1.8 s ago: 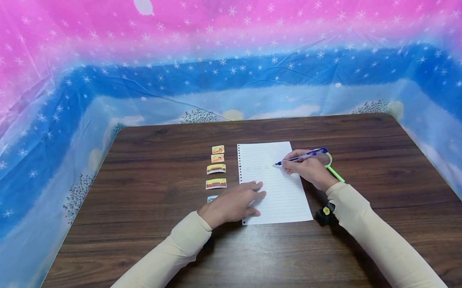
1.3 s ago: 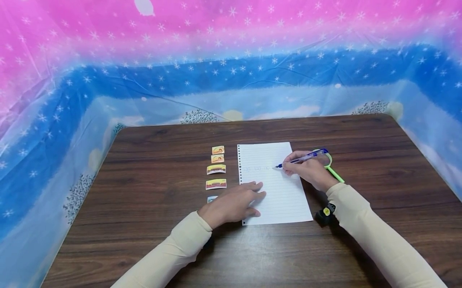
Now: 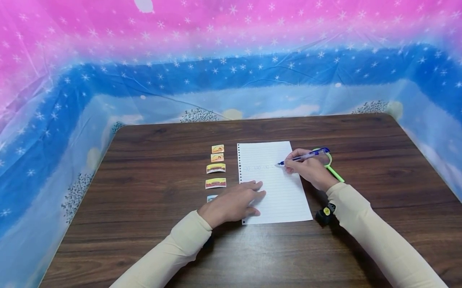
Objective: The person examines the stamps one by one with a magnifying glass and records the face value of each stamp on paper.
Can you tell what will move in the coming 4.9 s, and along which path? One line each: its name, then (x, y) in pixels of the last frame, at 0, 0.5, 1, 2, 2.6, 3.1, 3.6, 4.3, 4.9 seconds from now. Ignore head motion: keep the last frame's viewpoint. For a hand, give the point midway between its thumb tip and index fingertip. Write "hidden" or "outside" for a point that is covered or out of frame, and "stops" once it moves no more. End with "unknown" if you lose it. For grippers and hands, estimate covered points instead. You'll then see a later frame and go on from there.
blue ballpoint pen: (302, 157) (302, 158) (304, 156) (305, 155) (304, 155) (307, 154) (310, 153) (321, 160) (324, 165)
right hand: (278, 162) (278, 164) (280, 161) (281, 161) (280, 161) (281, 158) (286, 154) (303, 158) (311, 163)

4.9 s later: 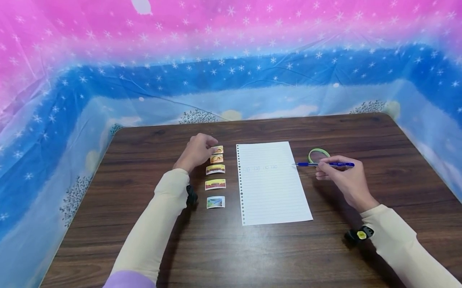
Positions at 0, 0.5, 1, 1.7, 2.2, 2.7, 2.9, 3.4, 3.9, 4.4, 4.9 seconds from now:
blue ballpoint pen: (323, 165) (326, 166) (323, 172) (318, 182) (321, 183) (312, 182) stops
green magnifying glass: (322, 161) (322, 161) (322, 161) (322, 161) (322, 161) (325, 163) (325, 163) (324, 162) (308, 148) (271, 137) (244, 140)
right hand: (310, 163) (315, 164) (316, 173) (309, 186) (309, 185) (323, 173) (325, 173) (326, 175) (311, 161) (276, 148) (251, 150)

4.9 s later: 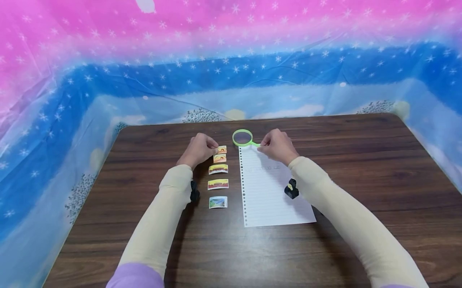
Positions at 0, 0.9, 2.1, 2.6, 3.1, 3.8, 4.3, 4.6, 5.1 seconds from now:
green magnifying glass: (247, 140) (229, 148) (258, 138) (286, 141) (311, 147) (326, 162) stops
right hand: (255, 150) (239, 156) (267, 150) (292, 153) (315, 160) (330, 174) (329, 176) (328, 177) (331, 173)

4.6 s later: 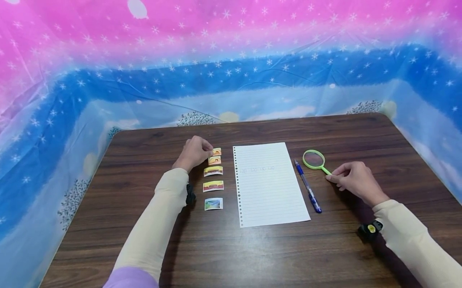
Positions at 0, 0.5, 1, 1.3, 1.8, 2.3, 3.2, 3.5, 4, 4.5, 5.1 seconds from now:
blue ballpoint pen: (308, 186) (308, 186) (308, 186) (308, 186) (307, 186) (306, 185) (312, 173) (313, 168) (310, 163) (314, 157) (315, 154)
left hand: (209, 151) (207, 148) (222, 159) (235, 169) (254, 190) (261, 205) stops
right hand: (321, 176) (323, 172) (315, 174) (308, 179) (300, 187) (301, 188) (306, 176) (306, 171) (306, 163) (305, 156) (301, 155)

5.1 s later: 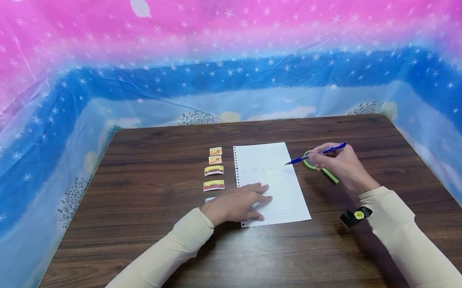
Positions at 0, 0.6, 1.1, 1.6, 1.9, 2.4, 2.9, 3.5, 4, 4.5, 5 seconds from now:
blue ballpoint pen: (315, 154) (316, 154) (313, 154) (310, 156) (309, 156) (308, 157) (307, 159) (308, 159) stops
right hand: (302, 155) (297, 154) (290, 157) (284, 160) (282, 161) (281, 161) (280, 163) (281, 164) stops

